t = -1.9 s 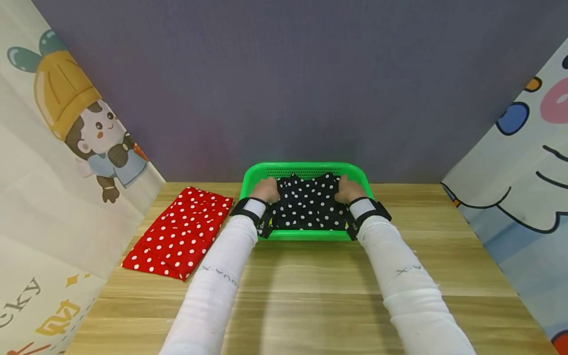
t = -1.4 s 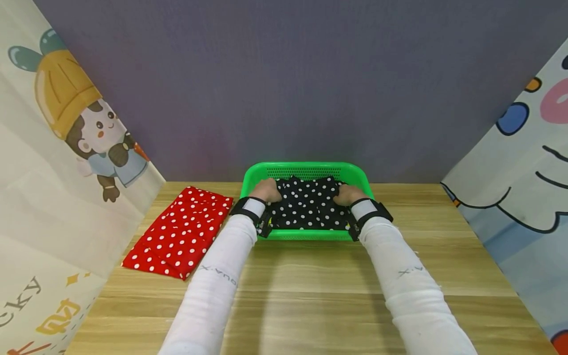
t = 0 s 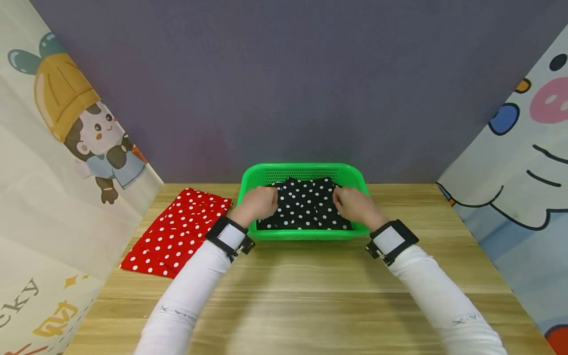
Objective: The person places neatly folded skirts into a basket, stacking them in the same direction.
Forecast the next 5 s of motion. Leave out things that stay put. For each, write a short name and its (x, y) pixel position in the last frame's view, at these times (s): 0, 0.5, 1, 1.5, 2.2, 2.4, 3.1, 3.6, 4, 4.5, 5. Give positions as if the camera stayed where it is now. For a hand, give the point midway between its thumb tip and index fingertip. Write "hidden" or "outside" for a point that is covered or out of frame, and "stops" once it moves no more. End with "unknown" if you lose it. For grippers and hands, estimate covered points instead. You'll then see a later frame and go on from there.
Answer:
red polka-dot skirt: (179, 234) (179, 234) (179, 234) (179, 234) (179, 234) (179, 233) (179, 239) (181, 253) (186, 265) (195, 279) (204, 288)
left hand: (274, 205) (265, 224) (250, 236) (228, 236) (199, 230) (198, 232) (200, 245) (201, 265) (201, 282) (205, 303) (212, 314)
right hand: (340, 204) (346, 218) (343, 243) (340, 259) (332, 261) (332, 262) (329, 265) (326, 267) (325, 267) (321, 269) (319, 271)

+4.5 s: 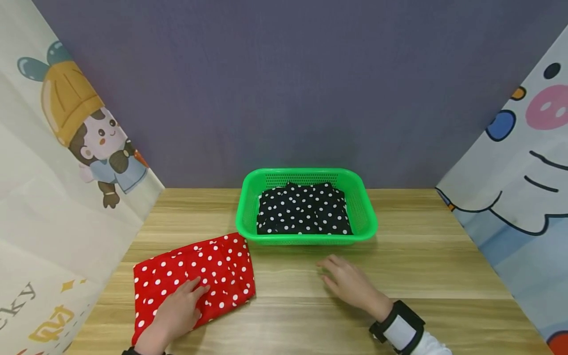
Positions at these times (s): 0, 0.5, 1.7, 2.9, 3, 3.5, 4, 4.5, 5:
red polka-dot skirt: (195, 283) (204, 292) (251, 295) (280, 295) (282, 295) (294, 295) (305, 294) stops
left hand: (205, 308) (212, 319) (260, 323) (254, 304) (250, 302) (259, 302) (271, 303) (270, 298) (268, 280)
right hand: (322, 273) (319, 275) (301, 288) (316, 302) (318, 302) (331, 301) (341, 301) (343, 292) (350, 277)

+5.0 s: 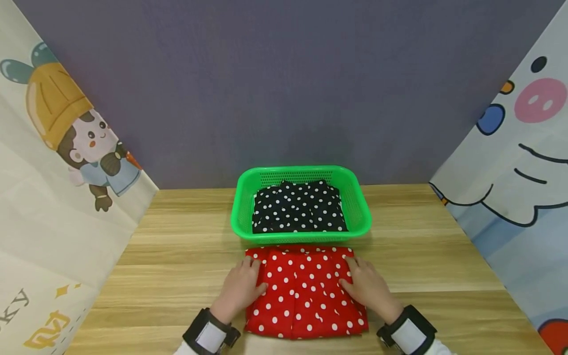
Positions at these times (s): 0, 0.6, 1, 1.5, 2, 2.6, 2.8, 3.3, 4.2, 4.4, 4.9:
red polka-dot skirt: (304, 292) (304, 292) (304, 292) (304, 291) (304, 292) (304, 294) (304, 293) (304, 282) (305, 267) (304, 259) (303, 245)
left hand: (265, 279) (261, 279) (260, 277) (263, 277) (264, 278) (263, 282) (261, 283) (260, 274) (259, 261) (259, 253) (259, 236)
right hand: (346, 273) (350, 275) (351, 277) (349, 276) (347, 276) (350, 278) (351, 278) (352, 271) (354, 255) (352, 246) (349, 230)

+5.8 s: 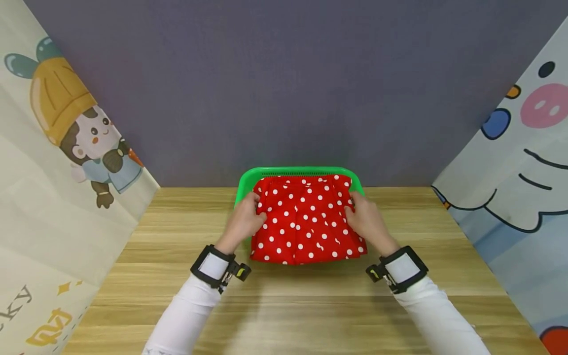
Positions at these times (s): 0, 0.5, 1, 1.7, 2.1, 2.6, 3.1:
red polka-dot skirt: (306, 219) (304, 206) (303, 196) (305, 197) (305, 200) (304, 202) (305, 205)
left hand: (264, 207) (264, 194) (264, 185) (268, 184) (271, 187) (272, 190) (272, 192)
right hand: (351, 203) (348, 188) (345, 179) (343, 181) (341, 183) (339, 186) (337, 192)

